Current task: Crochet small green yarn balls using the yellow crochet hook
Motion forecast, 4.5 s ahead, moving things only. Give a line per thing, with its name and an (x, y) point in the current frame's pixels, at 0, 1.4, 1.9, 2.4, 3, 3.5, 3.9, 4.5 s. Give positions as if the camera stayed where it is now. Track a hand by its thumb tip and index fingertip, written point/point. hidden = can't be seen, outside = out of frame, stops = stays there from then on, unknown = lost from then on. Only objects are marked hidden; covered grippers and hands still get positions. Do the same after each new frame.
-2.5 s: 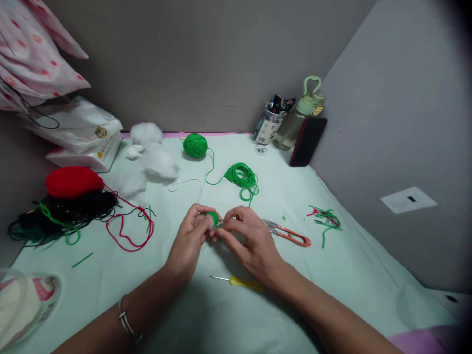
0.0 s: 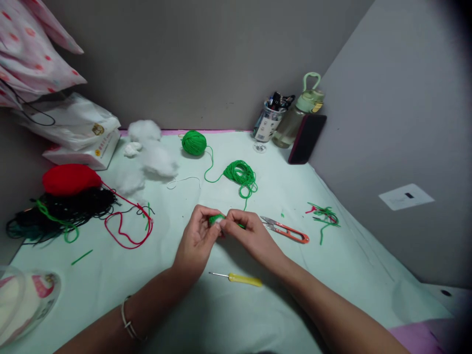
small green crocheted ball with working yarn: (217, 221) (213, 214) (216, 214) (220, 217) (224, 216) (221, 218) (208, 204) (204, 205)
yellow crochet hook: (245, 280) (245, 280) (245, 280) (245, 280) (245, 280) (245, 280) (245, 280) (227, 257)
left hand: (226, 223)/(219, 217) (216, 213)/(214, 209) (220, 214)/(215, 206) (219, 208)/(218, 214) (226, 214)/(230, 217) (226, 218)/(230, 211) (211, 202)/(212, 206) (209, 205)/(211, 203)
right hand: (219, 220)/(230, 236) (212, 235)/(204, 241) (228, 217)/(222, 205) (224, 219)/(221, 214) (225, 219)/(223, 214) (226, 222)/(216, 215) (224, 273)/(228, 267) (225, 264)/(228, 275)

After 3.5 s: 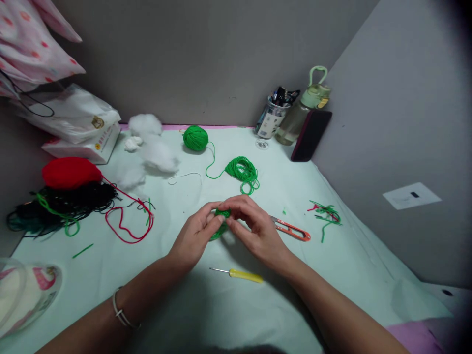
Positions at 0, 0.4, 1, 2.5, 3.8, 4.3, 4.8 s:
small green crocheted ball with working yarn: (223, 214) (209, 200) (206, 201) (210, 207) (211, 208) (213, 210) (212, 213)
yellow crochet hook: (246, 276) (246, 276) (230, 256) (242, 251) (248, 245) (248, 241) (229, 241)
left hand: (228, 215)/(231, 207) (212, 198)/(214, 202) (210, 201)/(212, 199) (214, 206)/(220, 200) (215, 208)/(221, 202) (218, 209)/(222, 203) (215, 212)/(223, 214)
right hand: (228, 219)/(217, 211) (225, 269)/(229, 263) (226, 260)/(230, 271) (219, 225)/(220, 239) (220, 222)/(220, 234) (221, 221)/(222, 232) (215, 238)/(219, 247)

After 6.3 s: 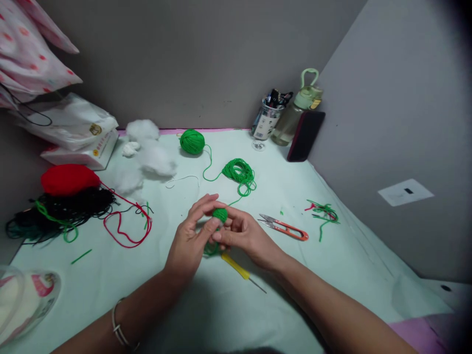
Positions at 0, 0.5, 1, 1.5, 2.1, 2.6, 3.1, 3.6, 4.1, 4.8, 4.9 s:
small green crocheted ball with working yarn: (220, 215) (217, 211) (220, 213) (216, 222) (219, 221) (219, 226) (225, 226) (230, 228) (231, 234) (225, 220) (224, 219)
left hand: (218, 215)/(223, 208) (221, 209)/(217, 203) (226, 216)/(223, 208) (226, 223)/(217, 222) (228, 221)/(222, 219) (222, 220)/(218, 226) (225, 232)/(232, 225) (232, 237)/(237, 228) (237, 244)/(237, 237) (230, 227)/(225, 213) (231, 227)/(227, 213)
right hand: (209, 236)/(208, 219) (241, 208)/(246, 215) (224, 220)/(230, 232) (221, 234)/(223, 248) (225, 224)/(231, 239) (222, 232)/(232, 238) (231, 222)/(240, 230) (240, 217)/(245, 227) (237, 222)/(244, 231) (232, 221)/(236, 231) (230, 220)/(236, 236)

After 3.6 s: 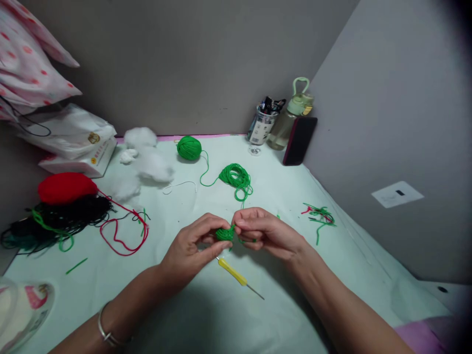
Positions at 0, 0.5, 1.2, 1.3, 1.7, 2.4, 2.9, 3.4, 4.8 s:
small green crocheted ball with working yarn: (225, 234) (227, 240) (220, 226) (220, 225) (214, 227) (214, 218) (212, 221) (211, 217) (180, 205)
left hand: (228, 243)/(232, 233) (232, 249)/(232, 242) (225, 233)/(221, 219) (227, 233)/(223, 218) (222, 226)/(216, 224) (216, 220)/(214, 211) (217, 221)/(211, 217) (214, 219)/(211, 211) (186, 201)/(177, 202)
right hand: (235, 223)/(240, 232) (232, 227)/(239, 236) (227, 226)/(232, 236) (225, 225)/(232, 241) (222, 234)/(219, 246) (214, 236)/(214, 246) (210, 241)/(209, 251) (209, 239)/(211, 251) (264, 191)/(261, 190)

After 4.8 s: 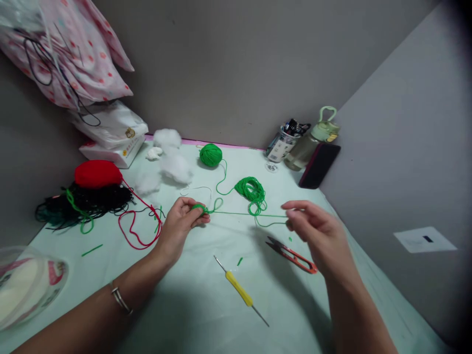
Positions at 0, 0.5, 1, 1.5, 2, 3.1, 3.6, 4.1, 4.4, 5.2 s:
small green crocheted ball with working yarn: (199, 209) (199, 210) (200, 210) (202, 212) (219, 228) (234, 241) (292, 279) outside (354, 297) (282, 250)
yellow crochet hook: (239, 289) (239, 289) (239, 289) (232, 282) (262, 222) (257, 234) hidden hidden hidden (336, 246)
left hand: (206, 206)/(196, 205) (206, 205)/(196, 205) (207, 206)/(197, 205) (207, 206)/(199, 207) (223, 220)/(223, 223) (238, 233)/(234, 233) (245, 230)/(255, 220) unknown
right hand: (286, 211)/(281, 209) (345, 195)/(344, 194) (358, 197)/(356, 197) (239, 289)/(238, 292) (262, 216)/(261, 216) (246, 234)/(243, 230) (300, 273)/(285, 256) outside (386, 287)/(352, 271) (290, 241)/(290, 236)

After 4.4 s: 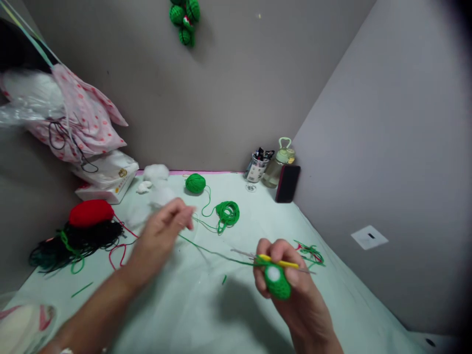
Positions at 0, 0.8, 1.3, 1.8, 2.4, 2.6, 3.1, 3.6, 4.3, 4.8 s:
small green crocheted ball with working yarn: (277, 280) (249, 260) (237, 260) (235, 255) (237, 269) (235, 266) (234, 264) (232, 261) (230, 259) (228, 258)
yellow crochet hook: (279, 263) (263, 253) (252, 255) (253, 250) (264, 254) (266, 253) (264, 251) (266, 247) (267, 248) (270, 248)
left hand: (197, 208)/(191, 225) (238, 260)/(237, 253) (243, 266)/(237, 234) (235, 263)/(228, 226) (240, 276)/(223, 218) (238, 275)/(224, 217) (237, 265)/(223, 218) (234, 259)/(220, 216) (231, 257)/(223, 217) (228, 254)/(227, 222)
right hand: (290, 269)/(279, 264) (252, 251)/(256, 248) (241, 251)/(246, 248) (248, 248)/(248, 240) (249, 255)/(246, 252) (252, 254)/(242, 247) (249, 251)/(242, 246) (254, 250)/(247, 246) (256, 247)/(248, 244) (258, 246)/(249, 244)

